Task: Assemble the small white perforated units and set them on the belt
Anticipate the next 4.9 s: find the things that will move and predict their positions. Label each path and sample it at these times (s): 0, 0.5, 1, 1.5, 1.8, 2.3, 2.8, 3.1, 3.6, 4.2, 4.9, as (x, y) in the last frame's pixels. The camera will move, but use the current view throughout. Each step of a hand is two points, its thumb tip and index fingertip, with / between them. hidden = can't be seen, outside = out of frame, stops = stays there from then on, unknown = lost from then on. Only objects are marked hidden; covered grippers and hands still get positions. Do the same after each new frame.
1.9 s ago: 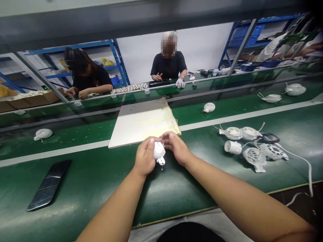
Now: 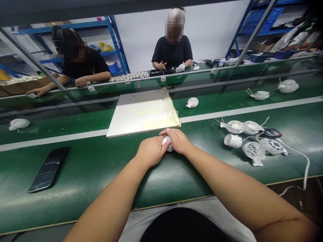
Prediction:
small white perforated unit: (168, 143) (166, 146) (179, 135) (177, 138) (172, 139) (114, 105) (54, 123) stops
small white perforated unit: (193, 102) (193, 102) (193, 102) (193, 102) (193, 102) (193, 102) (193, 102) (182, 96) hidden (154, 145) (172, 149)
left hand: (169, 142)/(165, 143) (169, 140)/(166, 148) (164, 144)/(164, 136) (170, 141)/(162, 148) (171, 142)/(164, 151) (109, 115)/(107, 120) (117, 117)/(110, 112) (157, 133)/(156, 127) (158, 140)/(153, 118) (154, 135)/(159, 131) (162, 136)/(171, 145)
right hand: (166, 129)/(159, 136) (167, 127)/(160, 132) (179, 117)/(165, 125) (179, 137)/(164, 126) (172, 133)/(164, 128) (167, 127)/(164, 121) (177, 113)/(176, 106) (177, 109)/(177, 107) (166, 128)/(163, 134) (157, 143)/(155, 139) (170, 132)/(161, 128)

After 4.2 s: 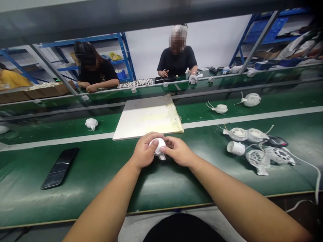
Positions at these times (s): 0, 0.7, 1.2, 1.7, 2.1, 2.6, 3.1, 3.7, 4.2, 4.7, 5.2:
small white perforated unit: (158, 147) (171, 153) (160, 140) (171, 150) (169, 143) (169, 149) (176, 154) (106, 121) (100, 118) stops
open white half shell with wires: (221, 108) (221, 108) (221, 108) (221, 108) (221, 108) (221, 108) (221, 108) (186, 111) (212, 125) (222, 135) (222, 135)
small white perforated unit: (251, 100) (251, 100) (251, 100) (251, 100) (251, 100) (251, 100) (251, 100) (251, 100) (251, 100) (251, 100) (191, 98)
left hand: (158, 139)/(163, 135) (165, 140)/(174, 149) (152, 132)/(159, 130) (177, 161)/(175, 139) (170, 146)/(170, 138) (175, 156)/(171, 142) (181, 162)/(178, 147) (114, 117)/(108, 119) (148, 127)/(145, 121) (170, 143)/(168, 139) (166, 139)/(166, 137)
right hand: (160, 147)/(159, 143) (173, 137)/(164, 133) (160, 149)/(163, 128) (173, 134)/(167, 130) (170, 138)/(165, 134) (172, 131)/(168, 136) (170, 136)/(166, 138) (181, 115)/(182, 107) (208, 131)/(204, 118) (208, 116)/(210, 107) (191, 109)/(195, 104)

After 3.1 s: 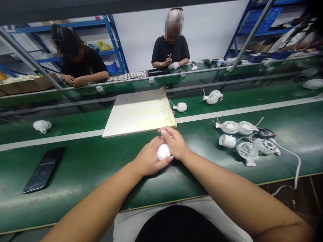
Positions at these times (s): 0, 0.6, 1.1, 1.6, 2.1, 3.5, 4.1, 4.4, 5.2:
small white perforated unit: (164, 153) (92, 117) (73, 115) stops
open white half shell with wires: (182, 107) (176, 106) (202, 119) (214, 128) stops
small white perforated unit: (213, 97) (213, 97) (213, 97) (213, 97) (182, 94) (149, 138) (161, 150) (158, 148) (157, 140)
left hand: (172, 158)/(170, 143) (103, 113)/(96, 116) (138, 122)/(135, 116) (161, 139)/(160, 135) (158, 135)/(158, 132) (140, 129)/(152, 128) (155, 134)/(165, 143) (153, 131)/(160, 139) (157, 140)/(152, 146)
right hand: (161, 131)/(158, 134) (174, 109)/(175, 102) (201, 125)/(197, 112) (201, 110)/(203, 100) (184, 103)/(188, 97) (150, 140)/(153, 137) (163, 129)/(155, 129) (163, 127)/(155, 127) (155, 146)/(152, 132)

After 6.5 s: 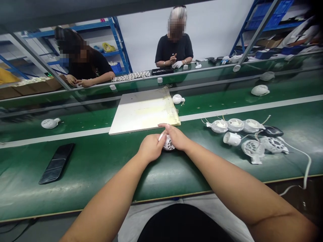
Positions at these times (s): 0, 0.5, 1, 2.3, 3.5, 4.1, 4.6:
small white perforated unit: (168, 142) (143, 119) (51, 118) stops
small white perforated unit: (177, 99) (177, 99) (177, 99) (153, 137) (154, 131) (163, 139) (167, 144)
left hand: (165, 135)/(163, 145) (136, 121)/(139, 129) (104, 106)/(97, 108) (155, 125)/(159, 132) (144, 122)/(155, 122) (158, 126)/(167, 130) (164, 128)/(172, 136)
right hand: (165, 125)/(158, 127) (165, 125)/(160, 128) (161, 130)/(159, 134) (169, 123)/(166, 130) (159, 138)/(160, 140) (174, 119)/(165, 121) (171, 123)/(162, 121)

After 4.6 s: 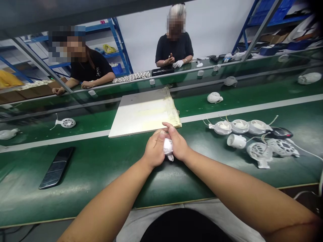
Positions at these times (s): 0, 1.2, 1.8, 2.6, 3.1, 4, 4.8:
small white perforated unit: (168, 147) (170, 147) (133, 132) (98, 116) stops
small white perforated unit: (214, 97) (214, 97) (214, 97) (213, 85) (168, 137) (152, 137) (169, 148)
left hand: (163, 132)/(173, 139) (180, 152)/(178, 136) unknown
right hand: (171, 126)/(162, 124) (165, 130)/(162, 127) (169, 123)/(167, 121) (170, 123)/(168, 124) (166, 133)/(159, 133) (156, 147)/(157, 152) (175, 130)/(165, 124)

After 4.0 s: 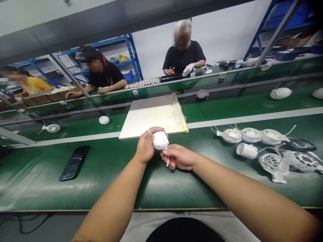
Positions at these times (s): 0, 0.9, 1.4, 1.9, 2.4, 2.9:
small white perforated unit: (160, 141) (174, 152) (164, 139) (175, 153) (152, 131) (117, 106)
left hand: (149, 131)/(163, 130) (170, 138)/(179, 148) (158, 133)/(166, 131) (184, 160)/(185, 144) (154, 129)/(153, 126) (124, 106)/(120, 105)
right hand: (162, 151)/(163, 156) (182, 136)/(172, 129) (164, 153)/(166, 130) (175, 136)/(169, 131) (179, 129)/(177, 124) (172, 132)/(170, 132)

